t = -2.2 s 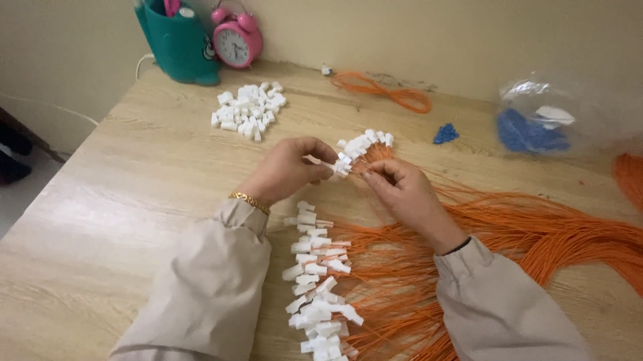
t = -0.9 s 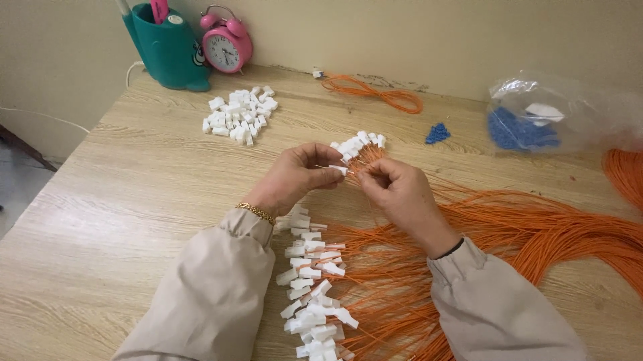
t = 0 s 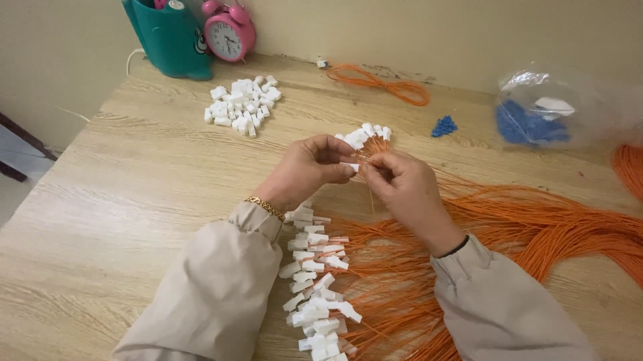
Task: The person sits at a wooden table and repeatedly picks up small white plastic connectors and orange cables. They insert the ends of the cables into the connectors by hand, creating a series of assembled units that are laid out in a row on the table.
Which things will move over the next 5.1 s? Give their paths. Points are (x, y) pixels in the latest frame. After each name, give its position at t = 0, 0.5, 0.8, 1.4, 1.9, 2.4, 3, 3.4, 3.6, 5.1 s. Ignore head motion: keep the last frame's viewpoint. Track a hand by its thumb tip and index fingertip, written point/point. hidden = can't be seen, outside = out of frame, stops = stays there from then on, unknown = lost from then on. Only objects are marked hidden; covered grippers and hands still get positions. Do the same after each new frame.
white connector with orange cable: hidden hidden hidden hidden (319, 176) (327, 170) (338, 167) (342, 164) (341, 162) (351, 169)
left hand: (353, 172)/(351, 152) (353, 174)/(353, 153) (343, 170)/(343, 149) (337, 167)/(337, 152) (328, 159)/(328, 164) (331, 174)/(336, 165) (343, 171)/(344, 164) (337, 157)/(346, 153) (337, 156)/(346, 150) (347, 166)/(354, 158)
right hand: (365, 167)/(363, 169) (362, 169)/(363, 170) (368, 154)/(365, 157) (341, 224)/(349, 222) (360, 189)/(358, 189) (363, 174)/(355, 180) (361, 172)/(359, 172) stops

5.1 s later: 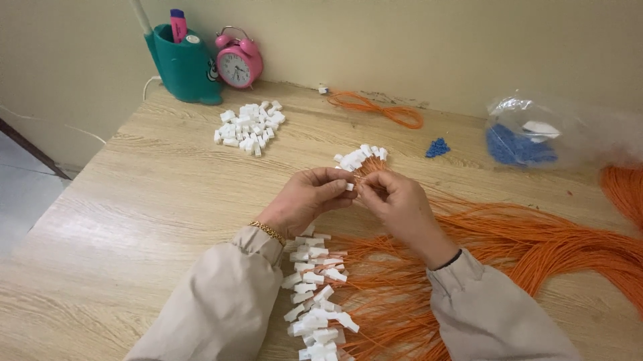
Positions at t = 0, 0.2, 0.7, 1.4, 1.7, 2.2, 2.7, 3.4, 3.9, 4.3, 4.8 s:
white connector with orange cable: (349, 187) (350, 186) (346, 184) (335, 188) (335, 188) hidden hidden hidden hidden hidden hidden
white connector with orange cable: hidden hidden hidden (308, 229) (309, 228) (333, 189) (344, 187) (343, 184) (348, 186) (351, 185) (343, 182)
left hand: (345, 184)/(352, 176) (347, 183)/(353, 177) (344, 183)/(349, 174) (306, 238)/(311, 220) (306, 234)/(308, 226) (333, 185)/(338, 180) (342, 181)/(346, 177) (338, 179)/(344, 176) (344, 182)/(348, 177) (347, 181)/(351, 177) (342, 179)/(344, 174)
right hand: (360, 188)/(358, 188) (359, 188)/(357, 188) (364, 175)/(359, 178) (357, 196)/(350, 202) (355, 195)/(349, 202) (356, 190)/(350, 195) (360, 186)/(358, 183) (366, 192)/(366, 189) (362, 190)/(360, 188) (359, 188)/(359, 186) (375, 168)/(365, 167)

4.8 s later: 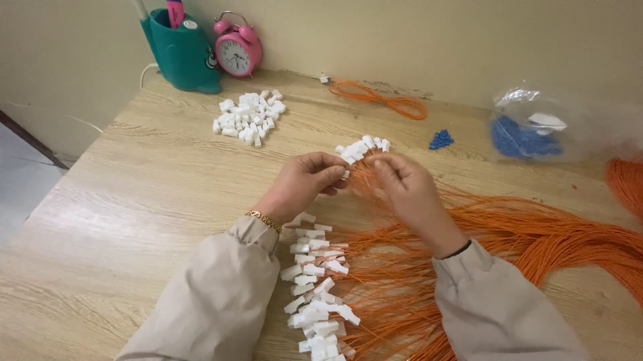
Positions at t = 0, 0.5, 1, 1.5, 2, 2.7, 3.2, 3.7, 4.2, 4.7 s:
white connector with orange cable: hidden (306, 216) (307, 217) (309, 217) (329, 186) (339, 183) (338, 182) (342, 183) stops
left hand: (343, 171)/(345, 166) (325, 190)/(323, 173) (310, 226)/(316, 218) (307, 225)/(311, 215) (327, 194)/(333, 183) (335, 187)/(342, 178) (337, 185)/(341, 176) (341, 185)/(344, 177) stops
right hand: (377, 159)/(367, 158) (356, 199)/(352, 196) (359, 192)/(352, 193) (358, 190)/(354, 188) (360, 185)/(357, 183) (361, 187)/(362, 185) (360, 189)/(363, 189) (359, 187)/(360, 188) stops

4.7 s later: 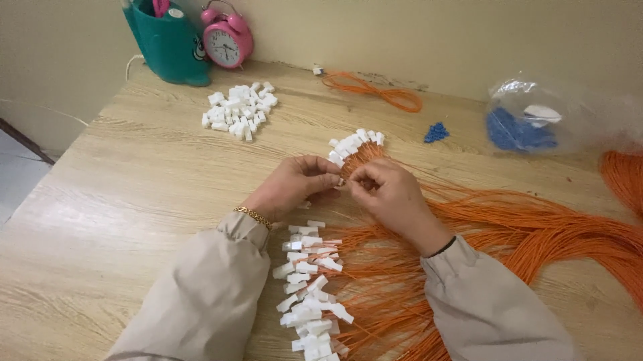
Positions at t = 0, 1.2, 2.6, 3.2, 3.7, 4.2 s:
white connector with orange cable: (340, 182) (327, 179) (337, 158) stops
bunch of orange cables with white connectors: (362, 149) (362, 149) (382, 140) stops
left hand: (340, 180)/(340, 173) (304, 173)/(303, 165) (306, 185)/(313, 178) (317, 180)/(317, 167) (312, 182)/(314, 174) (313, 184)/(316, 177)
right hand: (350, 184)/(351, 185) (340, 193)/(338, 190) (387, 170)/(383, 170) (428, 285)/(426, 281) outside/(434, 348) (493, 335)/(472, 330)

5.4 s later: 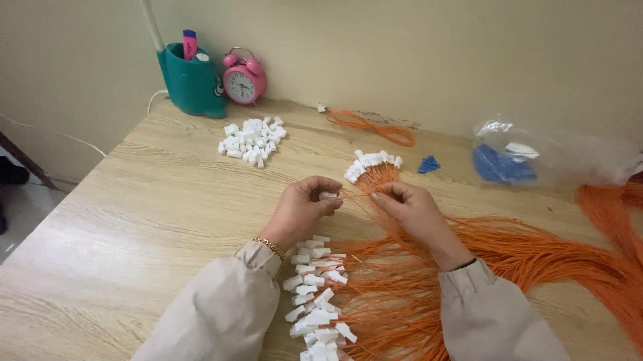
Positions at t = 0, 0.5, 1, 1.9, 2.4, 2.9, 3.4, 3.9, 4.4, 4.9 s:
white connector with orange cable: (329, 195) (344, 197) (344, 195) (346, 199) (347, 199) (348, 200) (350, 200) (348, 199) (350, 201) (353, 203)
left hand: (339, 205)/(338, 187) (355, 209)/(356, 187) (344, 197)/(350, 183) (344, 200)/(350, 184) (344, 200)/(348, 182) (344, 199)/(346, 181) (345, 199)/(346, 183) (343, 199)/(345, 182) (346, 201)/(346, 184) (350, 203)/(349, 187)
right hand: (374, 193)/(372, 197) (370, 201)/(368, 202) (370, 204)/(370, 207) (371, 204)/(371, 207) (369, 208)/(369, 205) (370, 204)/(369, 206) (370, 205)/(368, 207) (372, 205)/(371, 210) (368, 205)/(366, 207) (365, 207)/(360, 207)

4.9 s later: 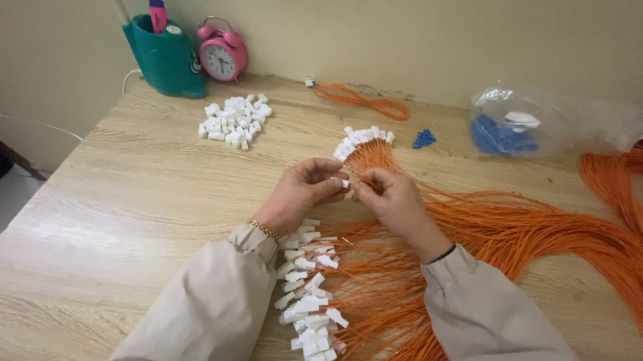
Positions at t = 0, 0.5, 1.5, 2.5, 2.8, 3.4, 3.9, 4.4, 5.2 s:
white connector with orange cable: (344, 183) (346, 184) (334, 183) (345, 166) stops
white connector with orange cable: hidden hidden hidden hidden (331, 194) (315, 178) (329, 183) (324, 182) (332, 181)
left hand: (340, 183)/(339, 167) (341, 185)/(339, 168) (322, 195)/(323, 180) (338, 208)/(338, 205) (334, 200)/(335, 197) (323, 182)/(324, 174) (339, 187)/(342, 181) (337, 186)/(339, 182) (325, 171)/(336, 172)
right hand: (356, 187)/(352, 188) (352, 186)/(349, 189) (350, 193)/(344, 195) (358, 180)/(351, 182) (342, 211)/(339, 201) (356, 183)/(350, 184) (349, 192)/(344, 193) (352, 187)/(352, 188) (356, 184)/(357, 195)

